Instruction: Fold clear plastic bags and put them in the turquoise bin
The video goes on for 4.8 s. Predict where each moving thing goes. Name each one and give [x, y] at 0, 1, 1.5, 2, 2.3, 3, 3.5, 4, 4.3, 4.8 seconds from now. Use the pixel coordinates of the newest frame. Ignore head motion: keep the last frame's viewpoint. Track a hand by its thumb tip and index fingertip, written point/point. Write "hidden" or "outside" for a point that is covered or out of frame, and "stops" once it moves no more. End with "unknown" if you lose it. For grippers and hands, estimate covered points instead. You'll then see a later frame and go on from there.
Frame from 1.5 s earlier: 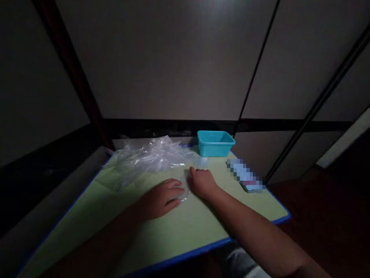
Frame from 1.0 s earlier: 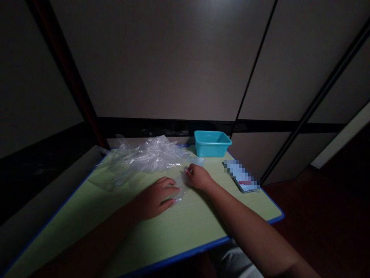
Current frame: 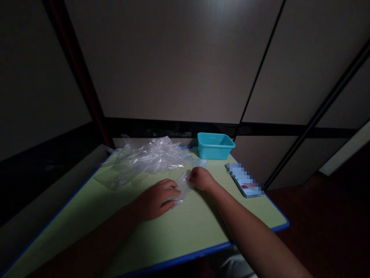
folded clear plastic bag: [183, 188] [181, 188] [180, 191] [176, 192] [175, 194] stops
left hand: [175, 202]/[182, 196] [176, 205]/[184, 197] [176, 205]/[183, 198] [174, 196]/[175, 201] [173, 194]/[176, 200] [168, 181]/[164, 191] [164, 184]/[165, 177] [163, 189]/[167, 183] [165, 190]/[168, 184] [169, 192]/[177, 181]
right hand: [188, 180]/[190, 179] [185, 177]/[189, 178] [177, 182]/[182, 183] [176, 176]/[179, 185] [176, 213]/[172, 176] [181, 200]/[174, 178] [183, 201]/[174, 178] [172, 212]/[171, 180] [174, 213]/[170, 183] [173, 200]/[177, 179]

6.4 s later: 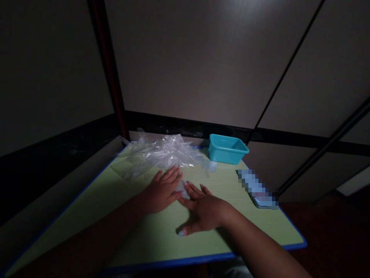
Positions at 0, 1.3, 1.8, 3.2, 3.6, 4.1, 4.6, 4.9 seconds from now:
left hand: [180, 193]/[184, 177] [177, 192]/[183, 179] [177, 192]/[178, 177] stops
right hand: [180, 242]/[177, 195] [187, 226]/[183, 190] [189, 233]/[180, 200] unknown

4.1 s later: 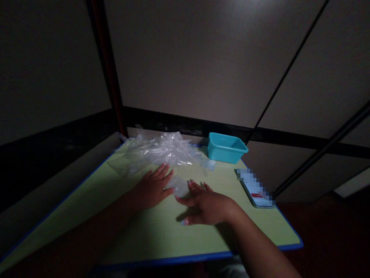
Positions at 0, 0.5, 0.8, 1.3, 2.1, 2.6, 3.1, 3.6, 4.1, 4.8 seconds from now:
left hand: [173, 189]/[173, 173] [172, 188]/[174, 173] [171, 187]/[175, 173] [172, 187]/[175, 174] [172, 179]/[168, 175] [172, 181]/[167, 180] [172, 184]/[167, 181] [170, 183]/[168, 182] [172, 181]/[172, 178] [175, 182]/[177, 175]
right hand: [183, 230]/[176, 199] [183, 229]/[176, 199] [183, 229]/[176, 199] [183, 229]/[176, 199] [189, 183]/[187, 177] [177, 191]/[189, 183] [177, 193]/[188, 184] [185, 184]/[187, 185] stops

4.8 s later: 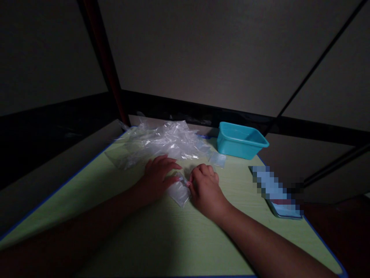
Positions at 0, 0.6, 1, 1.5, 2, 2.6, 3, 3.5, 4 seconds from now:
folded clear plastic bag: [180, 191] [180, 191] [181, 190] [182, 189] [181, 182] [183, 178] stops
left hand: [178, 179]/[180, 170] [179, 180]/[177, 178] [179, 180]/[180, 170] [180, 180]/[176, 181] [179, 172]/[177, 175] [179, 175]/[177, 174] [180, 172]/[178, 171] [176, 177]/[180, 170] [176, 177]/[177, 177]
right hand: [190, 183]/[191, 182] [190, 181]/[191, 181] [191, 181]/[191, 181] [191, 180]/[192, 179] [189, 181]/[190, 179] [188, 175]/[194, 178] [190, 175]/[194, 179] [191, 176]/[192, 175] [189, 179]/[188, 175]

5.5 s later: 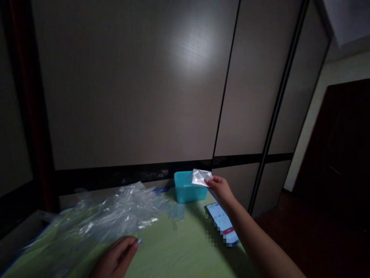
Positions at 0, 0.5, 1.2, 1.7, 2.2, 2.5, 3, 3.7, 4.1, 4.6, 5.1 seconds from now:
folded clear plastic bag: [202, 178] [223, 201] [219, 205] [219, 204] [217, 196] [217, 195] [215, 195] [231, 202] [224, 191] [190, 186] [186, 186]
left hand: [139, 244]/[139, 249] [206, 193]/[206, 183] [214, 196]/[215, 200] [219, 203]/[217, 202] [216, 198]/[213, 196] [217, 196]/[213, 194] [216, 195]/[212, 194] [180, 173]/[176, 171] [183, 181]/[179, 180] [181, 187]/[181, 183] [181, 187]/[180, 183]
right hand: [205, 179]/[208, 183] [230, 204]/[232, 208] [226, 207]/[228, 210] [226, 207]/[227, 210] [222, 203]/[216, 201] [220, 201]/[214, 198] [216, 199]/[212, 196] [235, 206]/[234, 210] [227, 193]/[226, 195] [189, 179]/[190, 180] [184, 185]/[185, 183]

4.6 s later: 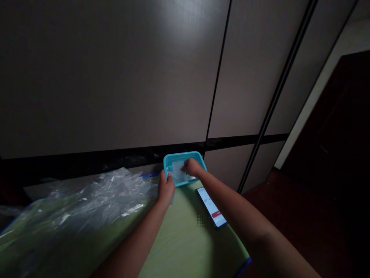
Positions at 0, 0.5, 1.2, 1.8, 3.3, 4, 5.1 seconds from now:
folded clear plastic bag: [180, 171] [176, 171] [176, 174] [174, 174] [177, 173] hidden hidden
turquoise plastic bin: [184, 169] [185, 168] [186, 168] [186, 169] [182, 171] [181, 169] [168, 183]
right hand: [179, 164]/[180, 164] [174, 170]/[176, 168] [174, 172]/[175, 166] [174, 177]/[174, 177] [178, 168]/[176, 166] [164, 180]/[165, 170] [99, 210]/[107, 215]

